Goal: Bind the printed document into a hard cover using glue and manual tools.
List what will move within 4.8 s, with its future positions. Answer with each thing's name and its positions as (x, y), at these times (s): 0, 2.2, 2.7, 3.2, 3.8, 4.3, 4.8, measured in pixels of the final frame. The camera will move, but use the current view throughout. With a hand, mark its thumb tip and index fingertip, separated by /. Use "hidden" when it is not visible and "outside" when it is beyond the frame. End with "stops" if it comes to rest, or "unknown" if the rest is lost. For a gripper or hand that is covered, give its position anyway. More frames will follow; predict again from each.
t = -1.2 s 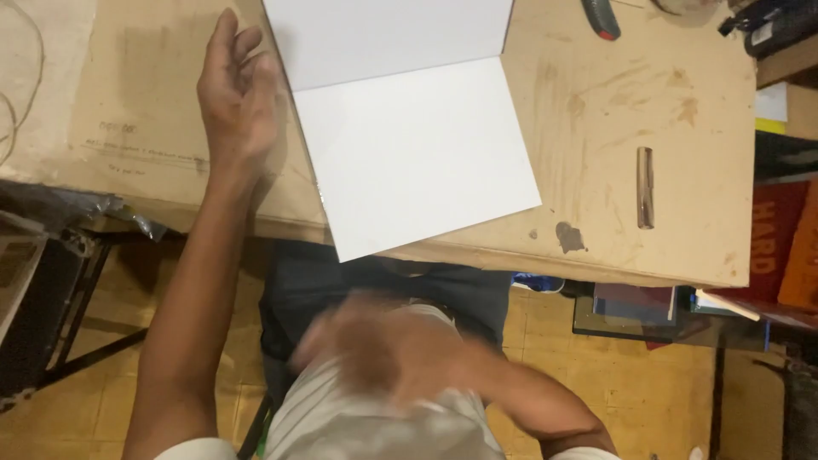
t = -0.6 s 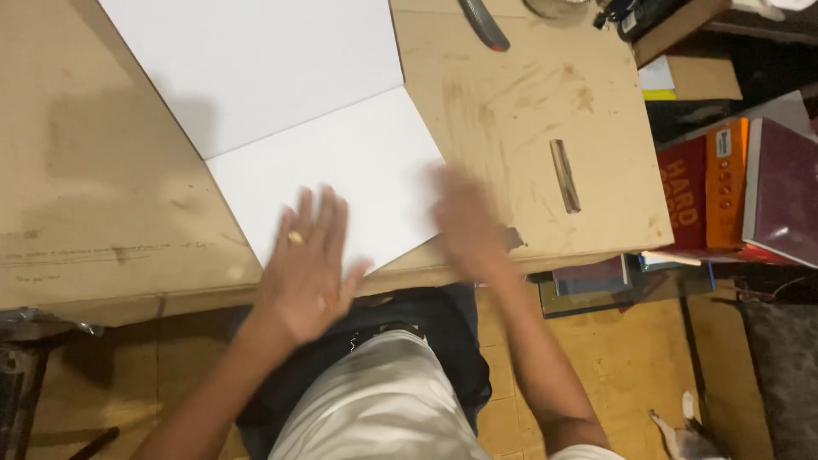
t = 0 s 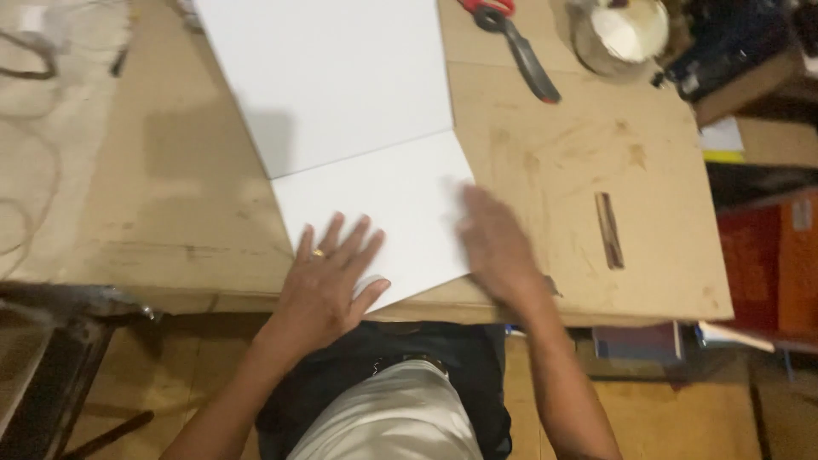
orange, red and black cloth: hidden (474, 228) (560, 246) (526, 223) (482, 265) (485, 251) (483, 234)
left hand: (380, 280)/(372, 235) (424, 230)/(423, 214) (449, 297)/(461, 236) (406, 284)/(430, 247) (417, 279)/(424, 244) (414, 284)/(423, 248) (416, 292)/(430, 243)
right hand: (462, 227)/(461, 196) (516, 275)/(525, 249) (564, 257)/(566, 223) (517, 217)/(516, 197) (498, 276)/(480, 259) (490, 253)/(480, 242) (488, 240)/(472, 232)

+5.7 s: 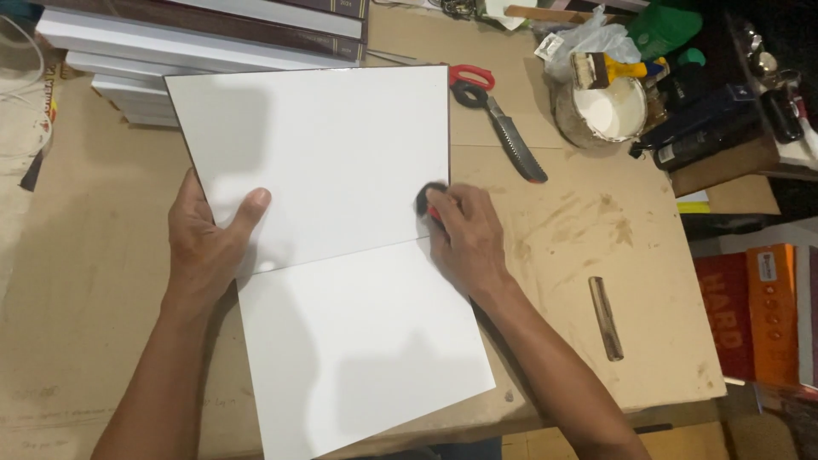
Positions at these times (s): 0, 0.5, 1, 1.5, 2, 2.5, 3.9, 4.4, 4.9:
hardcover book with white pages: (335, 253) (339, 257) (341, 256) (346, 260) (348, 284) (344, 273) (333, 255) stops
orange, red and black cloth: (435, 207) (442, 169) (421, 138) (479, 198) (449, 232) (460, 221) (439, 194) (438, 171) (439, 186)
left hand: (270, 185)/(241, 174) (270, 187)/(242, 172) (268, 185)/(244, 175) (255, 197)/(241, 193) (221, 171)/(189, 121) (220, 145)/(194, 104) (245, 155)/(217, 124) (241, 156)/(213, 121) (242, 155)/(212, 119)
right hand: (437, 210)/(431, 198) (445, 180)/(441, 169) (428, 144)/(423, 135) (484, 152)/(483, 142) (451, 225)/(447, 213) (455, 205)/(460, 196) (443, 205)/(436, 193) (440, 182)/(434, 174) (442, 192)/(436, 182)

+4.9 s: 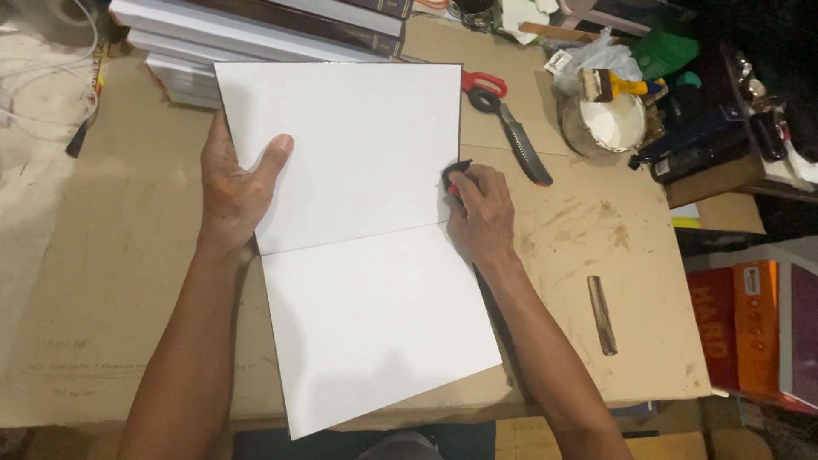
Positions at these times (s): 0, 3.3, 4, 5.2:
hardcover book with white pages: (358, 239) hidden (373, 294) (373, 292)
orange, red and black cloth: (455, 181) (578, 369) (570, 364) (557, 348)
right hand: (457, 188)/(453, 178) (588, 339)/(613, 320) (572, 332)/(572, 319) (566, 317)/(560, 308)

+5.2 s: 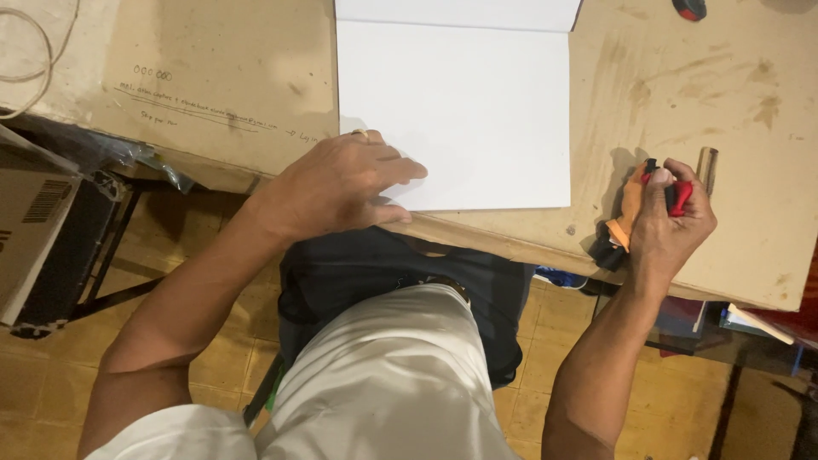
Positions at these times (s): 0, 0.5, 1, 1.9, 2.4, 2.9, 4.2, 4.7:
hardcover book with white pages: (454, 64) (459, 56) (468, 41) (452, 50) (449, 44) (426, 42) (423, 37) (422, 37)
orange, red and black cloth: (636, 208) (638, 208) (639, 208) (657, 202) stops
left hand: (403, 221)/(415, 182) (384, 86)/(402, 71) (403, 218)/(411, 166) (388, 222)/(364, 152) (383, 219)/(356, 144) (386, 212)/(357, 137) stops
right hand: (663, 170)/(658, 164) (663, 173)/(665, 162) (670, 166)/(674, 157) (579, 197)/(587, 171) (580, 195)/(591, 169) (389, 212)/(399, 150) (390, 203)/(390, 148) (387, 205)/(387, 150)

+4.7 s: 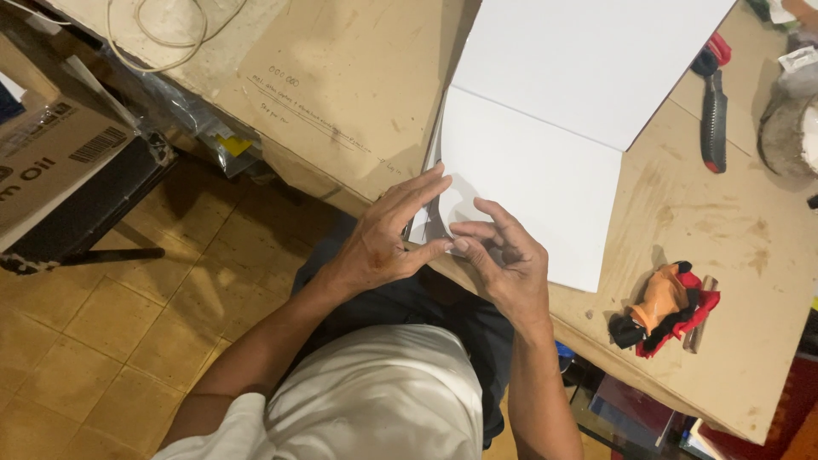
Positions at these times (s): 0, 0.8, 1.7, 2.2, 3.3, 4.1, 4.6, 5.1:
hardcover book with white pages: (539, 121) (537, 121) (537, 121) (535, 121) (569, 119) (540, 119) (543, 126) (550, 116)
left hand: (453, 247)/(452, 182) (451, 247)/(450, 182) (449, 253)/(443, 184) (440, 245)/(444, 186) (500, 109)/(508, 94) (465, 39)/(471, 24) (458, 132)/(454, 81) (483, 64)/(503, 22)
right hand: (457, 244)/(474, 198) (454, 244)/(471, 199) (452, 244)/(468, 200) (457, 240)/(470, 201) (696, 198)/(767, 184) (658, 68)/(704, 40) (656, 101)/(750, 66) (721, 208)/(762, 176)

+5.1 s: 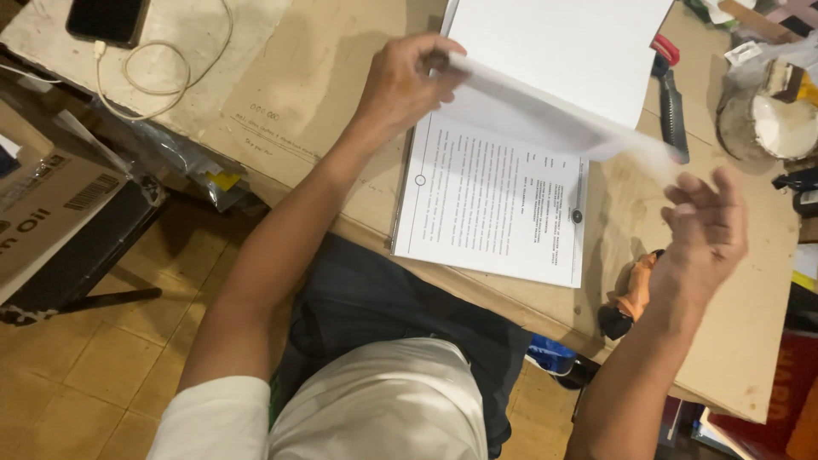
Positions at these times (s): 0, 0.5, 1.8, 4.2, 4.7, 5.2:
hardcover book with white pages: (514, 130) (555, 107) (568, 139) (645, 267) stops
loose white paper sheet: hidden hidden hidden outside (175, 44) (86, 59)
left hand: (447, 90)/(460, 51) (469, 23)/(454, 26) (477, 110)/(464, 50) outside (178, 29)/(155, 32) (124, 66)/(123, 83)
right hand: (678, 201)/(709, 168) (600, 126)/(648, 101) (583, 147)/(641, 127) unknown

